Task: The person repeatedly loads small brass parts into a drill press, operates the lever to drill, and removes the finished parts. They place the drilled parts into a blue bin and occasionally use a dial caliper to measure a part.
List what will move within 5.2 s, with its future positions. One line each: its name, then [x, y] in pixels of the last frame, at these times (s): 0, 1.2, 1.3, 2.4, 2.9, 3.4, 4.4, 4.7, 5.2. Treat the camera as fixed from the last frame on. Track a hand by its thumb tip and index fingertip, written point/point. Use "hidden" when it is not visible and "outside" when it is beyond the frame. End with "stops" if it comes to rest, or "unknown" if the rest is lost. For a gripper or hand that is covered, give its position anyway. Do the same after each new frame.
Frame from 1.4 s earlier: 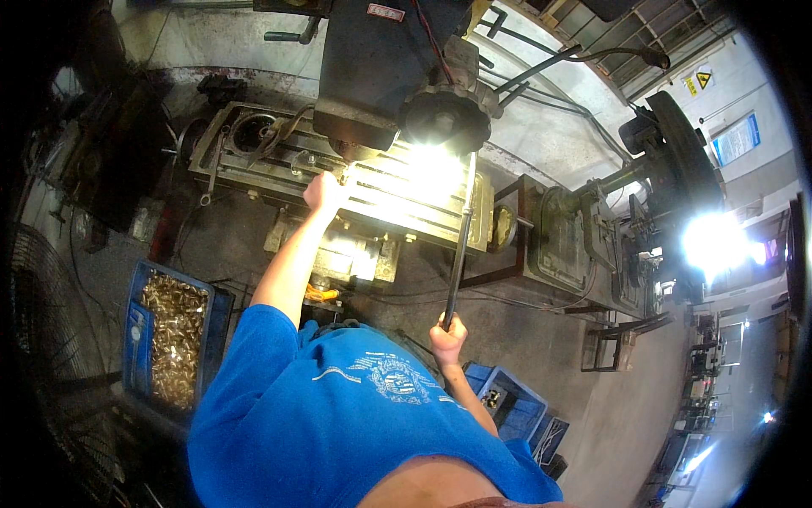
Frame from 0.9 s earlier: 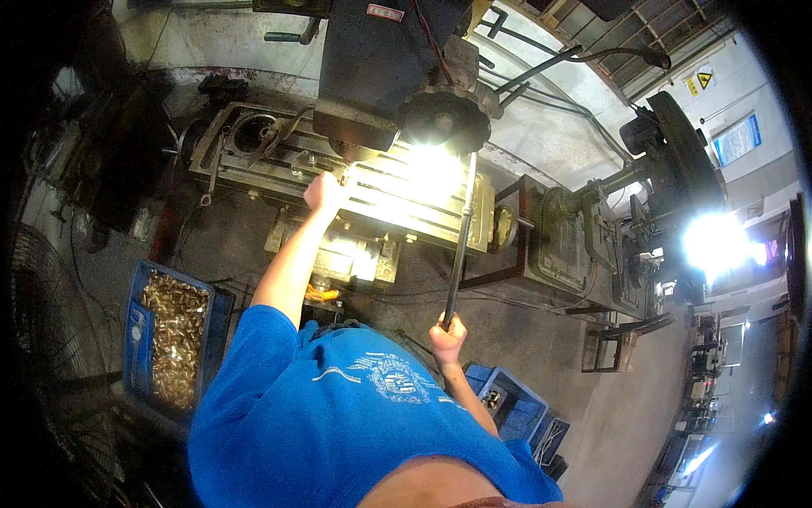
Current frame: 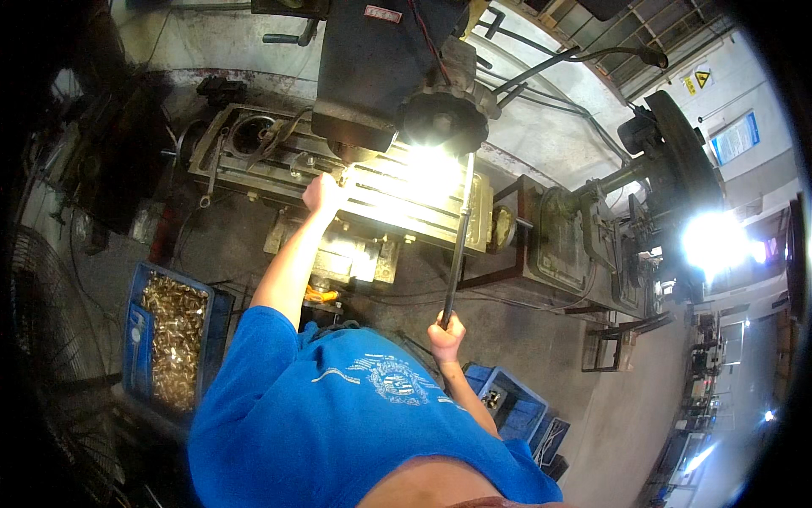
long black drill press feed lever: [459, 244] [496, 270] [510, 271] [651, 168] stops
orange-handled file: [320, 296] [320, 296] [320, 296] [320, 296] [320, 296] [327, 296] [361, 307] [373, 244] [366, 222]
small brass part: [345, 177] [344, 179] [342, 179] hidden [423, 307] [480, 355] hidden hidden hidden
left hand: [356, 179]/[331, 192] [354, 178]/[331, 190] [353, 178]/[331, 190] [384, 211]/[376, 213] [419, 312]/[419, 305] [355, 284]/[357, 269] [343, 312]/[344, 300] [294, 213]/[290, 203] [287, 252]/[286, 245]
right hand: [435, 324]/[439, 324] [503, 376]/[486, 361] [538, 392]/[506, 370] [475, 374]/[461, 359] [432, 329]/[423, 308] [481, 367]/[482, 356] [378, 334]/[365, 314] [394, 284]/[401, 277] [371, 247]/[378, 240]

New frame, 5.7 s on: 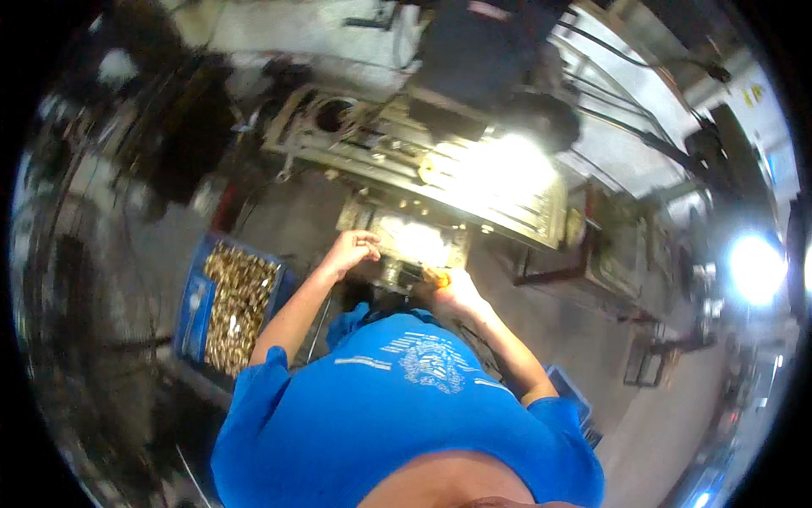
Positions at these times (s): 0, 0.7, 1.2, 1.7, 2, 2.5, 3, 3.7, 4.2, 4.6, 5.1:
orange-handled file: [430, 273] [371, 268] [386, 273] stops
small brass part: hidden hidden hidden [296, 248] [413, 273] [436, 262] [435, 239] hidden hidden hidden hidden
small oil brush: [354, 127] [354, 127] [354, 127] [354, 127] [354, 127] [354, 127] [354, 127] [354, 127] [354, 127] [351, 126] [404, 155]
left hand: [372, 248]/[379, 242] [253, 298]/[251, 290] [256, 293]/[254, 288] [288, 245]/[288, 245] [396, 269]/[403, 269] [434, 265]/[437, 256] [435, 237]/[437, 230] [437, 169]/[434, 166] [395, 161]/[384, 150] [349, 146]/[341, 125] [374, 168]/[374, 163]
right hand: [435, 295]/[429, 280] [400, 284]/[393, 265] [442, 310]/[439, 299] [444, 296]/[432, 284] [437, 269]/[410, 264] [437, 272]/[430, 249] [461, 279]/[467, 250] [494, 324]/[487, 311] [496, 329]/[491, 312] [488, 331]/[483, 313] [492, 336]/[487, 318]

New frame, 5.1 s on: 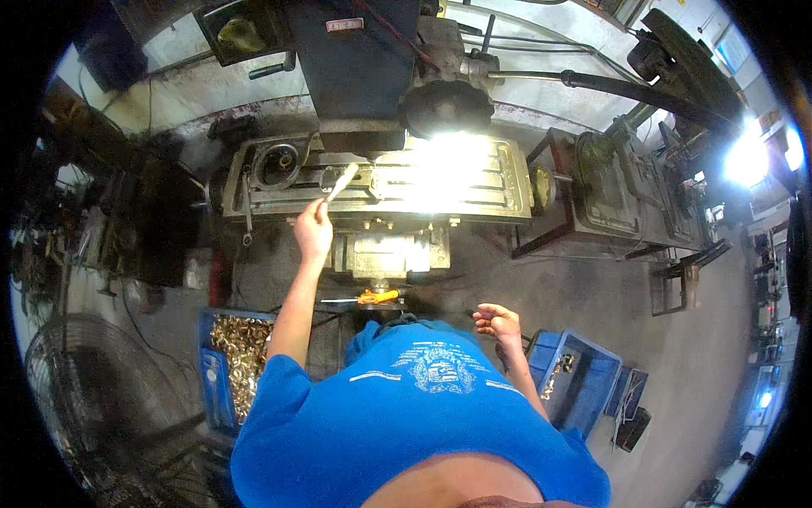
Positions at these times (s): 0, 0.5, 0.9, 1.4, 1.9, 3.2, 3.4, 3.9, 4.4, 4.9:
long black drill press feed lever: [662, 100] [662, 100] [662, 100] [662, 100] hidden [536, 219] [528, 228] [507, 223] [503, 220] [500, 220]
small brass part: hidden hidden hidden hidden [393, 173] [380, 181] [380, 181] [371, 181] stops
small oil brush: [340, 184] [357, 183] [284, 172] stops
left hand: [323, 204]/[321, 199] [345, 190]/[344, 185] [284, 180]/[281, 175] [307, 191]/[295, 189] [391, 179]/[374, 193] [388, 181]/[374, 196] [389, 180]/[372, 195] [383, 181]/[362, 196] stops
right hand: [491, 322]/[481, 306] [490, 327]/[480, 310] [497, 321]/[487, 305] [551, 307]/[542, 283] unknown

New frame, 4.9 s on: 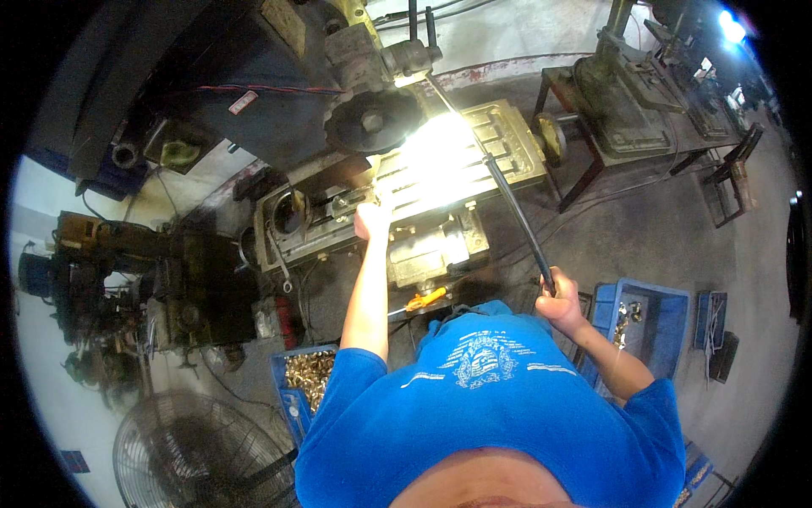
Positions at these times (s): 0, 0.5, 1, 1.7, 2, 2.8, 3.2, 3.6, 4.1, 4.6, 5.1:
long black drill press feed lever: [506, 190] [507, 193] [527, 182] [525, 181] [525, 178] stops
right hand: [538, 300]/[545, 287] [535, 295]/[541, 284] [545, 285]/[551, 275] [544, 282]/[547, 274] [543, 279]/[547, 272] stops

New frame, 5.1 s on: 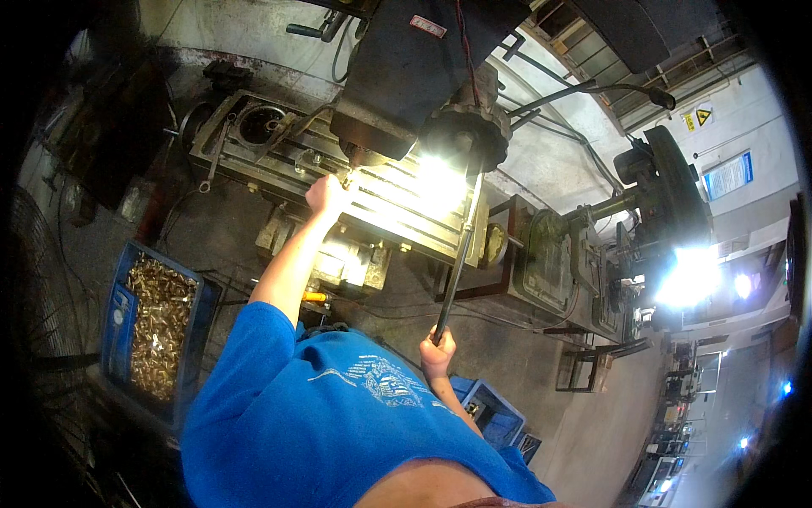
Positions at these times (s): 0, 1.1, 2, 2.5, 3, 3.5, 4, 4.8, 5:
long black drill press feed lever: [459, 257] [459, 257] [459, 256] [458, 255] [457, 256] [457, 255] [457, 255] [504, 280] [552, 314]
right hand: [425, 339]/[431, 335] [424, 337]/[430, 335] [423, 336]/[429, 333] [422, 335]/[428, 333] [422, 335]/[428, 332] [422, 333]/[427, 331] [421, 332]/[426, 330] [443, 375]/[447, 357] [530, 418]/[510, 372]

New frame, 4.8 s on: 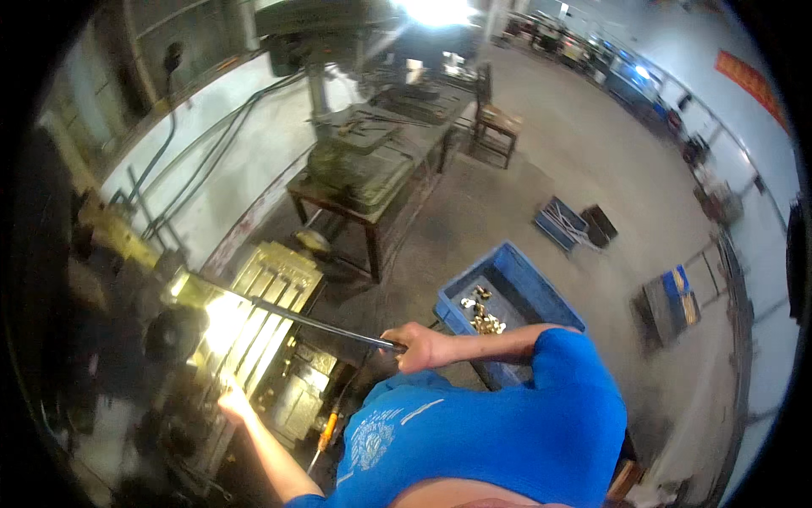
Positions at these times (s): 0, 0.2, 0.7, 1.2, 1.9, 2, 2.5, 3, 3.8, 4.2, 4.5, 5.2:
long black drill press feed lever: [294, 316] [314, 305] [175, 214] stops
orange-handled file: [324, 441] [324, 441] [324, 441] [324, 441] [324, 441] [324, 441] [324, 441] [323, 436] [306, 432] [319, 410] [261, 397] [307, 436]
small brass part: [230, 384] [230, 383] [227, 386] [228, 382] [348, 340] [368, 346] [461, 304] [481, 310] hidden hidden hidden hidden
left hand: [229, 374]/[239, 397] [230, 374]/[240, 398] [227, 385]/[233, 395] [228, 375]/[227, 383] [348, 346]/[343, 347] [367, 350]/[361, 349] [309, 390]/[308, 385] [329, 439]/[324, 433] [329, 424]/[324, 418] [300, 410]/[300, 405] [300, 431]/[295, 421] [285, 433]/[289, 427]
right hand: [400, 365]/[385, 353] [442, 331]/[390, 329] [418, 336]/[391, 338] [414, 344]/[394, 344] [393, 348]/[378, 343] [384, 355]/[365, 348] [459, 313]/[455, 309] [483, 315]/[480, 311] [351, 404]/[322, 402] [363, 382]/[355, 374] [306, 375]/[302, 365] [343, 404]/[339, 400]

